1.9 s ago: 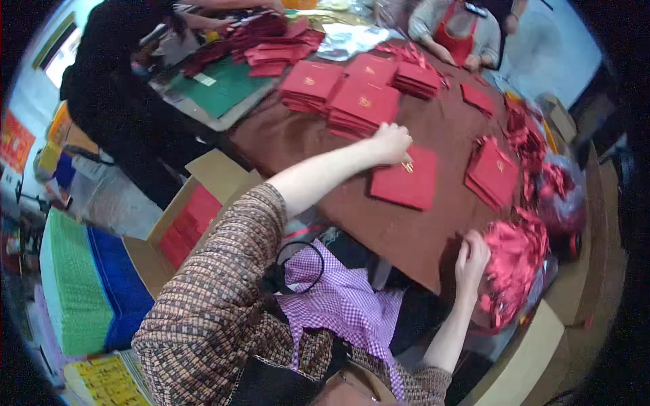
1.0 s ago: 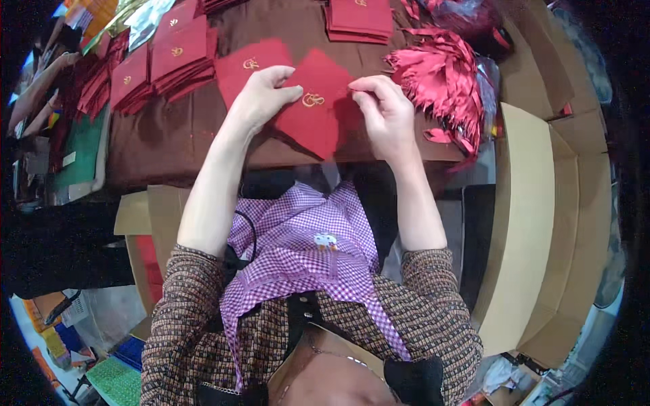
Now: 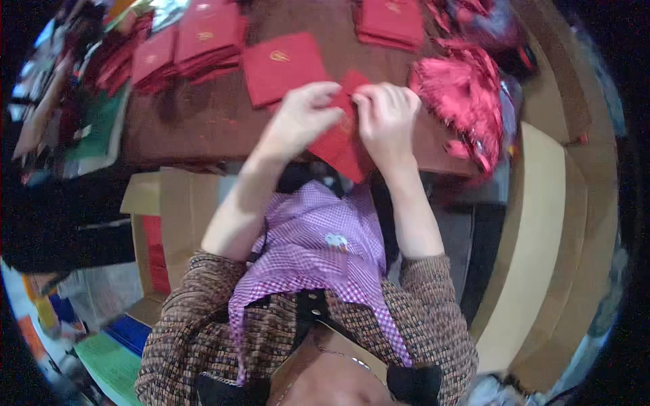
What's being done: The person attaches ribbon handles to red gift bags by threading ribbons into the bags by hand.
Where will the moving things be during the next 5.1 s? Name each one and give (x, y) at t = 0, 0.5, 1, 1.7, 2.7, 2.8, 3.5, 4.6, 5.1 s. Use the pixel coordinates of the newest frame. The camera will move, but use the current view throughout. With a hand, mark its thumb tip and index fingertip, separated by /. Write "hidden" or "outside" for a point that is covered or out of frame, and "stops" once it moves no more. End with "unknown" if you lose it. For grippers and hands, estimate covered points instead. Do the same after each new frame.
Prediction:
red paper gift bag with gold logo: (343, 130) (347, 144) (348, 149) (333, 148) (341, 144) (342, 143) (355, 154) (353, 147) (355, 157)
red satin ribbon handle: hidden hidden hidden (398, 89) (400, 90) (401, 89) hidden (366, 127) (377, 147)
left hand: (337, 111)/(332, 88) (344, 106)/(339, 95) (342, 107)/(339, 96) (326, 123)/(326, 106) (334, 123)/(334, 104) (334, 124)/(334, 106) (344, 120)/(348, 101) (346, 119)/(352, 110) (337, 109)/(340, 105)
right hand: (361, 97)/(364, 96) (358, 100)/(362, 101) (356, 98)/(360, 97) (352, 113)/(355, 112) (350, 116)/(355, 113) (349, 116)/(353, 114) (366, 114)/(371, 109) (373, 113)/(371, 104) (377, 122)/(377, 116)

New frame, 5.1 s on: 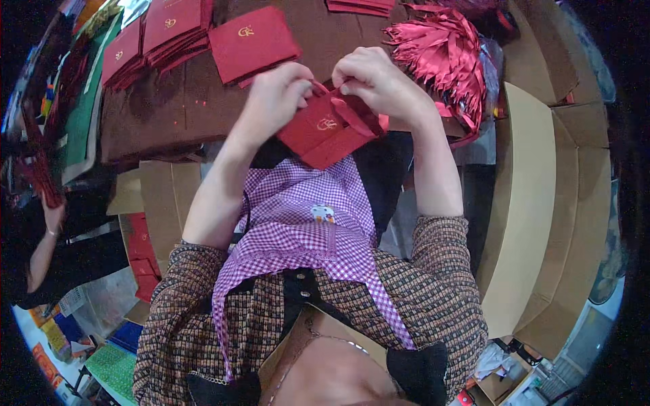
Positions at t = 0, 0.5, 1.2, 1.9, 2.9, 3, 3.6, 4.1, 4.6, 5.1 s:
red paper gift bag with gold logo: (327, 127) (334, 118) (335, 109) (331, 100) (344, 101) (352, 106) (329, 97) (332, 91) (330, 85) (320, 81)
red satin ribbon handle: (348, 114) (347, 101) (346, 96) (356, 93) (351, 76) (367, 89) (329, 70) (333, 70) (335, 71) (322, 69)
left hand: (302, 80)/(306, 76) (285, 84)/(285, 71) (302, 97)/(295, 97) (294, 93)/(288, 92) (311, 94)/(309, 96) (321, 97)/(320, 100) (300, 105)/(305, 88) stops
right hand: (346, 88)/(345, 82) (352, 76)/(350, 72) (362, 129)/(376, 116) (416, 122)/(404, 112) (430, 61)/(413, 47) (406, 72)/(396, 50) (341, 96)/(340, 90) (323, 100)/(327, 96) (320, 100)/(325, 97) (318, 103)/(325, 103)

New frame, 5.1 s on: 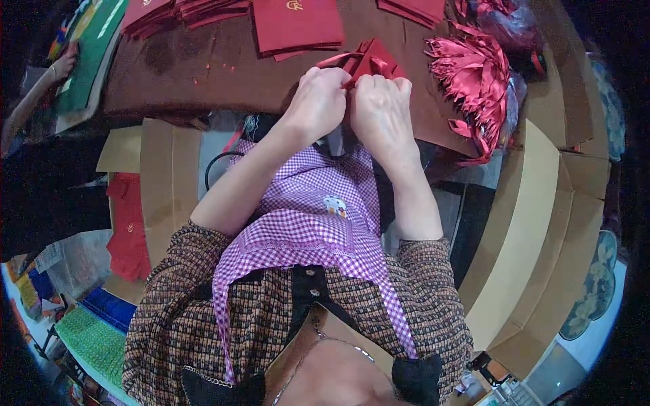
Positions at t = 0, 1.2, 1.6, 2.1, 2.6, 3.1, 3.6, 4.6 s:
red paper gift bag with gold logo: (364, 71) (375, 70) (378, 64) (382, 68) (364, 108) (363, 126) (371, 128) (360, 102)
red satin ribbon handle: (370, 61) (382, 57) (384, 57) (383, 59) (361, 70) (362, 86) (324, 64) (364, 76)
left hand: (341, 88)/(345, 78) (343, 85)/(342, 71) (346, 85)/(350, 72) (346, 85)/(350, 73) (345, 92)/(350, 88) (343, 98)/(338, 97) (278, 36)/(287, 42) (334, 96)/(344, 87)
right hand: (357, 92)/(364, 93) (362, 87)/(369, 88) (364, 85)/(369, 90) (372, 87)/(375, 77) (373, 93)/(374, 88) (369, 102)/(367, 101) (383, 95)/(382, 95) (408, 59)/(403, 65)

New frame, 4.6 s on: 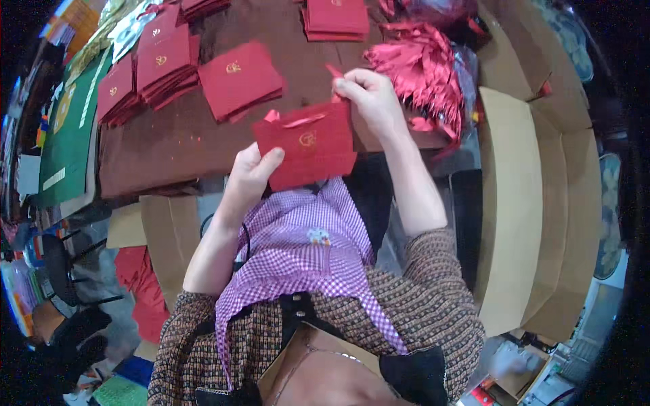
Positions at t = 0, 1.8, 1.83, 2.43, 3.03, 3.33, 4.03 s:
red paper gift bag with gold logo: (307, 145) (284, 145) (283, 145) (282, 134) (306, 130) (298, 131) (318, 129)
red satin ribbon handle: (303, 121) (281, 119) (280, 120) (271, 102) (274, 105) (275, 107) (256, 95)
left hand: (281, 149)/(289, 136) (260, 142)/(272, 134) (260, 142)/(271, 133) (259, 127)/(272, 119) (269, 118)/(263, 111) (268, 119)/(271, 115) (286, 122)/(293, 114)
right hand: (337, 89)/(336, 96) (318, 31)/(317, 18) (317, 32)/(316, 19) (302, 161)/(282, 101) (342, 133)/(330, 123) (367, 73)/(369, 63) (417, 32)/(415, 26)

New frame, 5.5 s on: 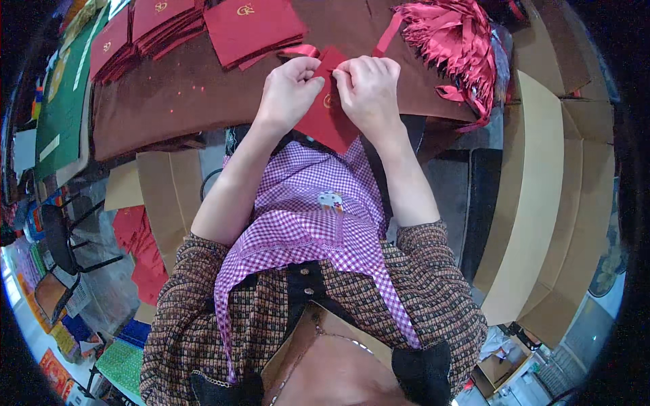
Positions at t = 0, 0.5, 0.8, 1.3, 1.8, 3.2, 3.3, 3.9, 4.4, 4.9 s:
red paper gift bag with gold logo: (330, 107) (334, 110) (333, 111) (331, 116) (324, 109) (343, 106) (343, 106) (338, 80) (338, 76) (334, 82)
red satin ribbon handle: (300, 51) (306, 53) (305, 52) (309, 55) (301, 57) (308, 47) (307, 48) (307, 36) stops
red satin ribbon handle: (387, 37) (387, 39) (387, 40) (389, 45) (382, 38) (365, 91) (365, 92) (358, 78) (377, 72) (341, 58)
left hand: (321, 79)/(315, 64) (324, 83)/(322, 66) (325, 81)/(320, 66) (324, 83)/(320, 67) (322, 79)/(323, 71) (294, 85)/(292, 75) (299, 90)/(297, 79) (296, 78)/(285, 72) (296, 79)/(290, 74) (293, 79)/(294, 72)
right hand: (338, 73)/(344, 72) (343, 75)/(350, 72) (343, 74)/(349, 73) (339, 78)/(346, 79) (337, 77)/(344, 74) (356, 56)/(358, 53) (356, 55)/(357, 51) (379, 113)/(391, 103) (418, 102)/(411, 92) (360, 82)/(356, 74)

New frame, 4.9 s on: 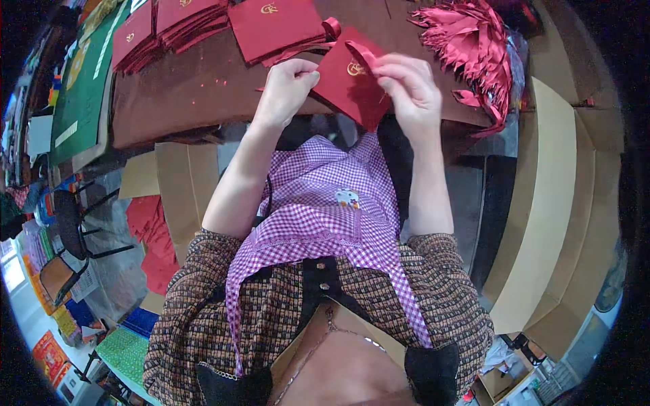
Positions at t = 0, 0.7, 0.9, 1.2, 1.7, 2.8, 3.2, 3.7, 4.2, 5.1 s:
red paper gift bag with gold logo: (355, 79) (355, 66) (356, 67) (354, 66) (350, 66) (349, 89) (343, 113) (350, 125) (339, 148) (340, 120)
red satin ribbon handle: (328, 32) (324, 39) (324, 42) (321, 47) (313, 42) (321, 47) (330, 53) (325, 65) (321, 81) hidden
red satin ribbon handle: (364, 55) (355, 52) (357, 53) (357, 57) (351, 55) (346, 92) (344, 107) (345, 119) (309, 98) (337, 84)
left hand: (316, 74)/(316, 68) (321, 79)/(320, 69) (321, 82)/(320, 72) (323, 83)/(323, 77) (311, 83)/(313, 74) (322, 85)/(325, 74) (319, 91)/(324, 82) (317, 110)/(327, 103) (285, 72)/(290, 77) (315, 98)/(323, 92)
right hand: (382, 80)/(379, 70) (339, 77)/(341, 73) (337, 81)/(340, 77) (337, 87)/(338, 82) (332, 89)/(334, 76) (345, 82)/(341, 73) (346, 86)/(342, 85) (343, 100)/(340, 97) (341, 114)/(338, 113) (355, 56)/(357, 50)

